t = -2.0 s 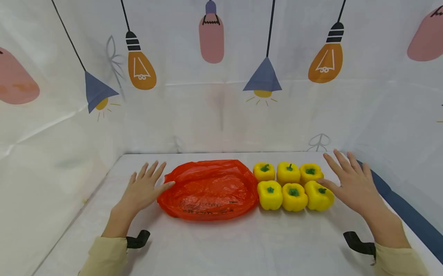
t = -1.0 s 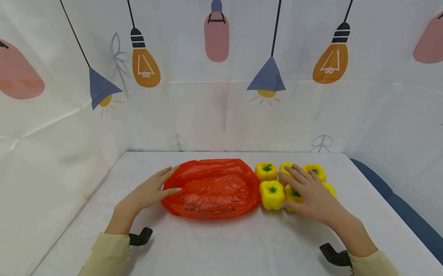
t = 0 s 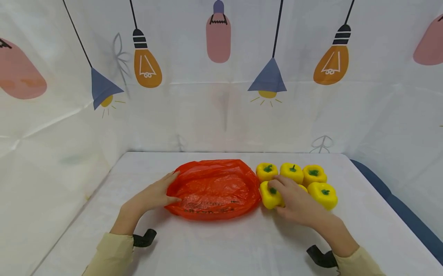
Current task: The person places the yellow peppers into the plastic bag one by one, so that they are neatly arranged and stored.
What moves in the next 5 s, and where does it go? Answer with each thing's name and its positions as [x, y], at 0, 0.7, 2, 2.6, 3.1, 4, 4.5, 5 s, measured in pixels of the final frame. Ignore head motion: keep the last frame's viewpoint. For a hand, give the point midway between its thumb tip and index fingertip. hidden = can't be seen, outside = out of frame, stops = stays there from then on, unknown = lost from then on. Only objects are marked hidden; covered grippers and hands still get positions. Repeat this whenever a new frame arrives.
yellow bell pepper: [271, 195] [251, 179] [201, 177] stops
right hand: [274, 199] [252, 184] [199, 179] [199, 178] [204, 176] [236, 183] [262, 186] [284, 196]

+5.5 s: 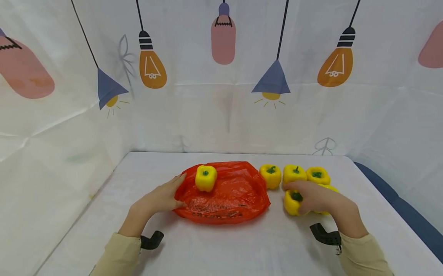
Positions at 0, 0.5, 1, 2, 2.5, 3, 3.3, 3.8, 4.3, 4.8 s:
yellow bell pepper: [295, 202] [289, 200] [277, 187] [237, 183] [225, 182] stops
right hand: [294, 204] [288, 199] [278, 186] [236, 182] [223, 182] [222, 182] [223, 182] [227, 182] [239, 178] [257, 185]

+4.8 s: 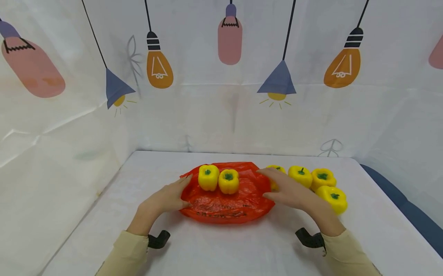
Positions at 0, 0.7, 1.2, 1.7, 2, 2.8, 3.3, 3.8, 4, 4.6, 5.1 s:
yellow bell pepper: [333, 200] [333, 200] [333, 200] [330, 201] [333, 204] [330, 203] [315, 195] [296, 186] [287, 185] [260, 180] [249, 181]
right hand: [262, 185] [291, 190] [313, 193] [332, 198] [328, 201] [329, 201] [312, 196] [295, 185] [286, 184] [257, 178] [249, 180]

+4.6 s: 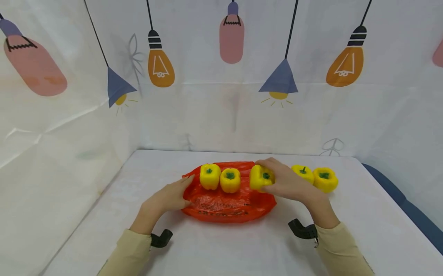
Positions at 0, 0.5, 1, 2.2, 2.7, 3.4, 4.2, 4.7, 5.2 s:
yellow bell pepper: [262, 179] [251, 180] stops
yellow bell pepper: [278, 176] [278, 176] [278, 176] [278, 176] [275, 177] [277, 167] [256, 178] [228, 195] [207, 203]
right hand: [259, 178] [250, 179] [250, 179] [274, 175] [275, 177] [278, 167] [255, 176] [227, 194] [205, 203]

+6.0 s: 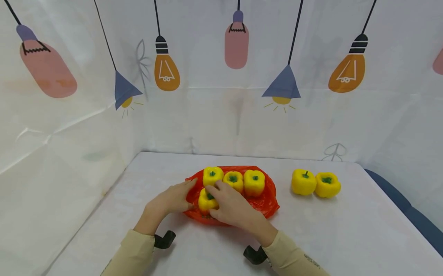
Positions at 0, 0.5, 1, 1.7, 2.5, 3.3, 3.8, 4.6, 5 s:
right hand: [207, 203] [207, 203] [214, 198] [234, 184] [271, 169] [292, 178] [298, 178] [297, 182] [293, 181]

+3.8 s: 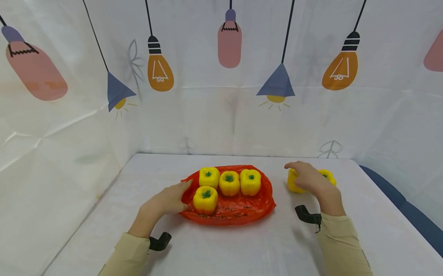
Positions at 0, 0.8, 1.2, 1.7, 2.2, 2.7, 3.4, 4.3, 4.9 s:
yellow bell pepper: [296, 181] [296, 182] [290, 180] [282, 178] [267, 186] [241, 198] [230, 203] stops
right hand: [294, 176] [293, 180] [288, 179] [280, 179] [264, 185] [240, 200] [227, 204] [232, 200] [255, 192]

